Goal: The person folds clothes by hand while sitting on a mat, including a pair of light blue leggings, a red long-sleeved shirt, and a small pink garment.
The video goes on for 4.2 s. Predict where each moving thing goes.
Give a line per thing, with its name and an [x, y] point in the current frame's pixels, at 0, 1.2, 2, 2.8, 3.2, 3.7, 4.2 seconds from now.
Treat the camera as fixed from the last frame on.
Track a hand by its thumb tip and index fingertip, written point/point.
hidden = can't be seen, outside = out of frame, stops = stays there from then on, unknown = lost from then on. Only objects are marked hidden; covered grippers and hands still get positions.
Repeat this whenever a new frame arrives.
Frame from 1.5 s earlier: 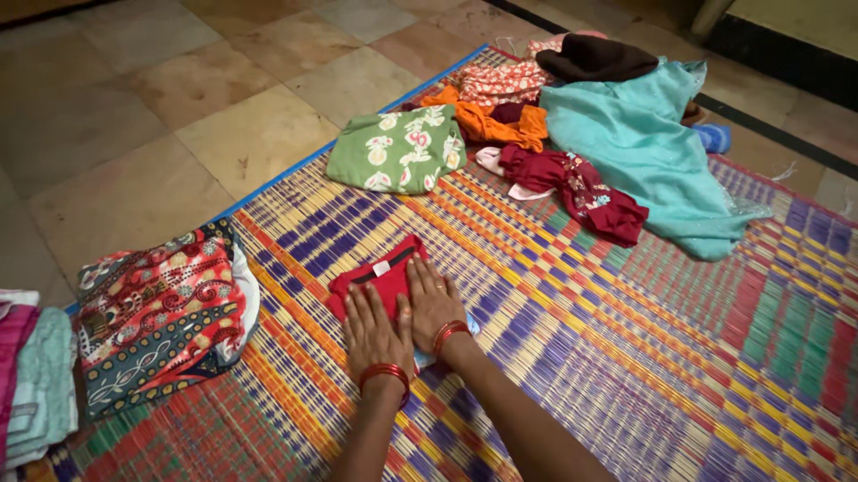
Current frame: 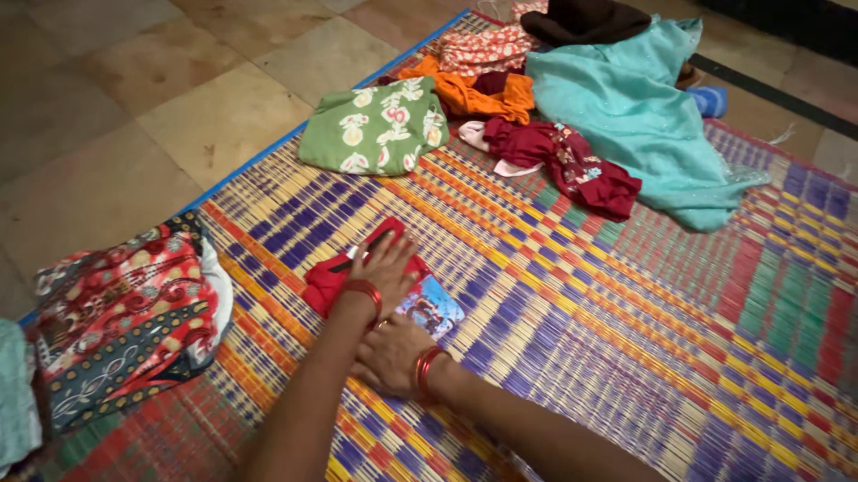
red shirt with blue cartoon print: [386, 297] [382, 302] [378, 323] [385, 334] [359, 353] outside outside
left hand: [411, 273]/[413, 241] [365, 273]/[338, 246] [413, 294]/[411, 263] [367, 287]/[333, 260] [326, 308]/[310, 309] outside outside
right hand: [354, 371]/[361, 355] [393, 293]/[425, 254] [385, 344]/[396, 287] [421, 325]/[451, 299] [380, 316]/[376, 309] outside outside

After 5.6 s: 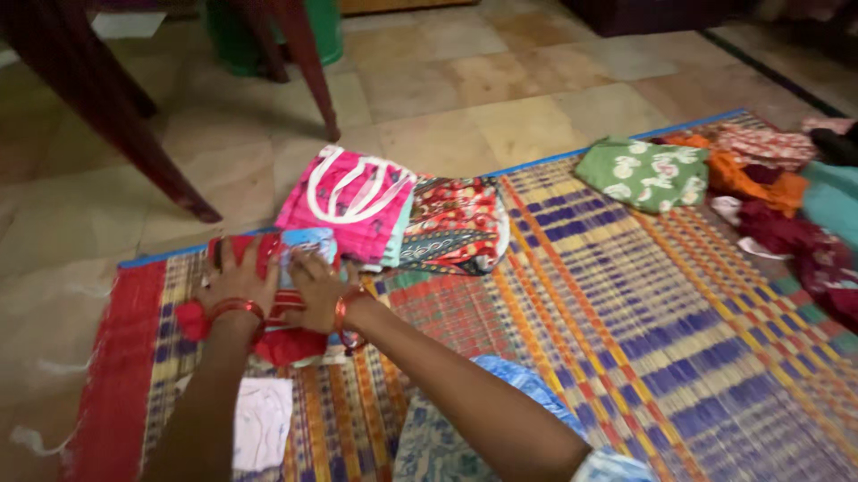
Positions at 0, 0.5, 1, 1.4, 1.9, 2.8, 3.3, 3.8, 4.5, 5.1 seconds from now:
dark red shirt with floral print: [808, 258] [808, 258] [808, 258] [812, 262] [742, 300] [705, 332] [634, 357] [638, 357] [687, 349] [762, 300]
small pale pink garment: [741, 228] [741, 228] [741, 228] [741, 228] [741, 228] [741, 228] [733, 299] [826, 309] outside outside
left hand: [282, 258]/[255, 229] [477, 252]/[471, 217] [720, 369]/[712, 326] [728, 363]/[708, 326] [684, 344]/[677, 330] [683, 279]/[656, 275] [585, 314]/[582, 321] [593, 307]/[576, 281] [722, 254]/[730, 249] outside

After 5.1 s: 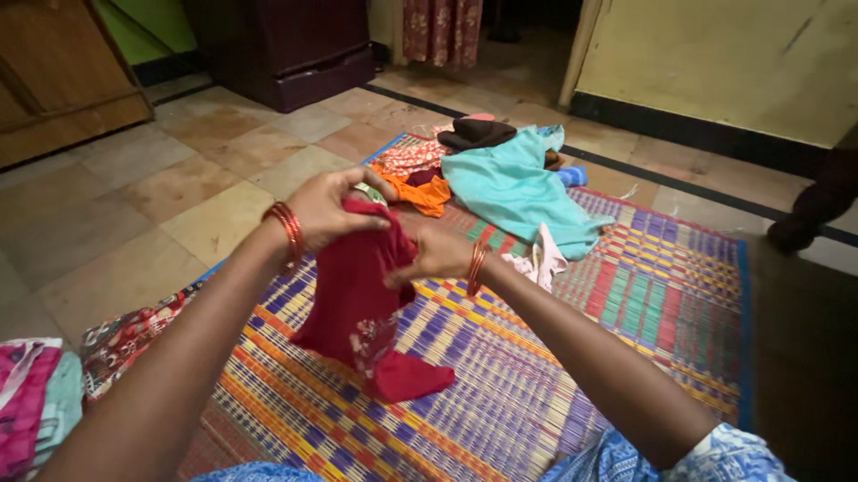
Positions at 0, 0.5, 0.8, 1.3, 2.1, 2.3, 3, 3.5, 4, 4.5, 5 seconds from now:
dark red shirt with floral print: [365, 297] [407, 258] [418, 260] [473, 184] [377, 325] [377, 334] [381, 340] [373, 342] [384, 334] [376, 337] [372, 336]
left hand: [378, 226]/[383, 201] [326, 179]/[334, 162] [347, 189]/[347, 176] [350, 122]/[352, 114] [349, 316]/[342, 302] [367, 346]/[350, 328] [340, 320]/[326, 306] [304, 324]/[284, 306] [341, 303]/[328, 286] [312, 303]/[299, 279] [302, 290]/[292, 268]
right hand: [391, 283]/[390, 248] [480, 221]/[468, 209] [495, 197]/[501, 203] [526, 171]/[519, 133] [354, 342]/[353, 318] [389, 336]/[400, 305] [419, 315]/[431, 285] [424, 297]/[432, 273] [356, 303]/[360, 279] [412, 261]/[421, 241] [422, 250]/[435, 230]

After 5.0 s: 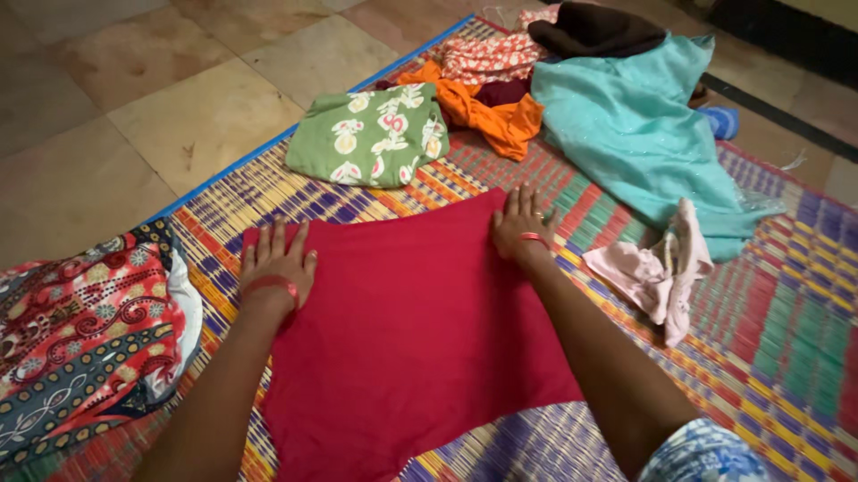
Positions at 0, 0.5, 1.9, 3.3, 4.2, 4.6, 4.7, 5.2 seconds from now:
dark red shirt with floral print: [409, 328] [415, 324] [410, 337] [405, 290] [446, 344] stops
left hand: [314, 252]/[301, 215] [404, 327]/[387, 294] [328, 411]/[308, 359] [302, 362]/[308, 319] [341, 421]/[343, 408] [354, 395]/[333, 354] [351, 389]/[335, 361] [323, 382]/[320, 370]
right hand: [494, 210]/[514, 182] [418, 334]/[421, 288] [565, 357]/[571, 313] [551, 283]/[551, 260] [611, 367]/[597, 346] [528, 356]/[508, 322] [519, 355]/[504, 321] [576, 339]/[571, 310]

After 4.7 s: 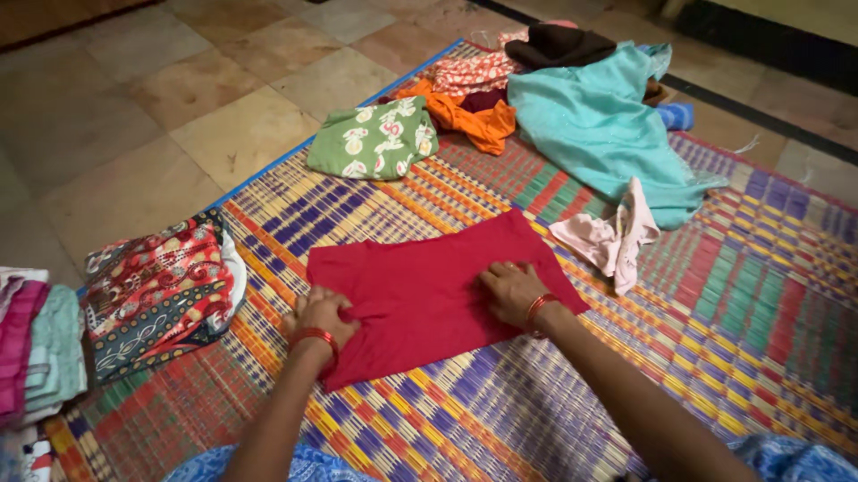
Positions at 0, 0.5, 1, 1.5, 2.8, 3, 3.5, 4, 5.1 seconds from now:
dark red shirt with floral print: [429, 297] [431, 294] [436, 303] [438, 304] [438, 311] [444, 322] [435, 333] [439, 329] [441, 326]
left hand: [359, 330]/[347, 311] [338, 323]/[336, 319] [329, 342]/[315, 352] [428, 337]/[423, 310] [333, 277]/[326, 266] [324, 322]/[318, 317] [338, 305]/[333, 309] [390, 317]/[369, 290] [364, 324]/[336, 300]
right hand: [494, 305]/[482, 279] [542, 292]/[540, 271] [557, 274]/[561, 272] [443, 331]/[450, 302] [518, 233]/[513, 226] [544, 267]/[542, 257] [523, 293]/[524, 269] [445, 304]/[463, 275] [513, 288]/[526, 259]

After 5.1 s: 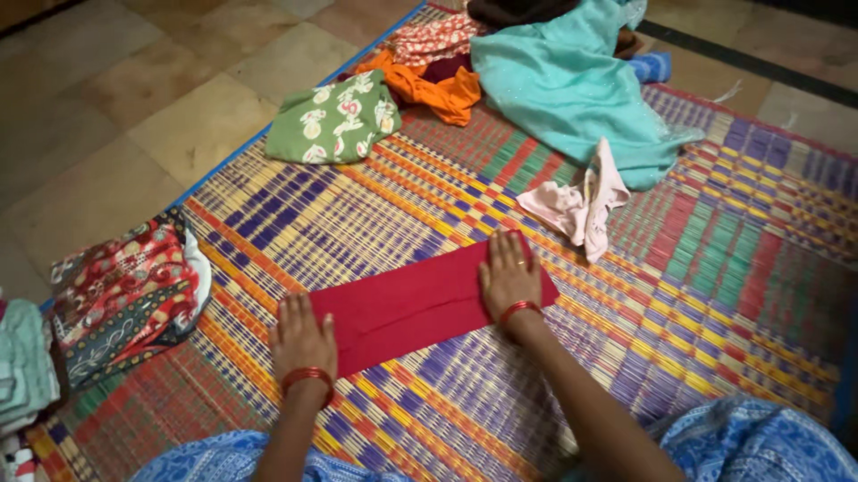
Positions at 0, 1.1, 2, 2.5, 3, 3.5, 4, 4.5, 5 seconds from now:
dark red shirt with floral print: [409, 308] [367, 325] [403, 312] [403, 309] [408, 301] [403, 305] [402, 306] [408, 298] [398, 296]
left hand: [331, 313]/[302, 290] [356, 306]/[351, 299] [359, 313]/[339, 303] [394, 286]/[374, 260] [383, 296]/[359, 270] [415, 286]/[402, 260] [393, 291]/[372, 267] [389, 314]/[374, 281] [394, 287]/[376, 262]
right hand: [479, 264]/[492, 234] [442, 267]/[457, 267] [457, 252]/[467, 242] [420, 283]/[421, 264] [439, 274]/[449, 242] [423, 289]/[423, 252] [414, 283]/[426, 249] [459, 267]/[469, 237] [411, 284]/[413, 254]

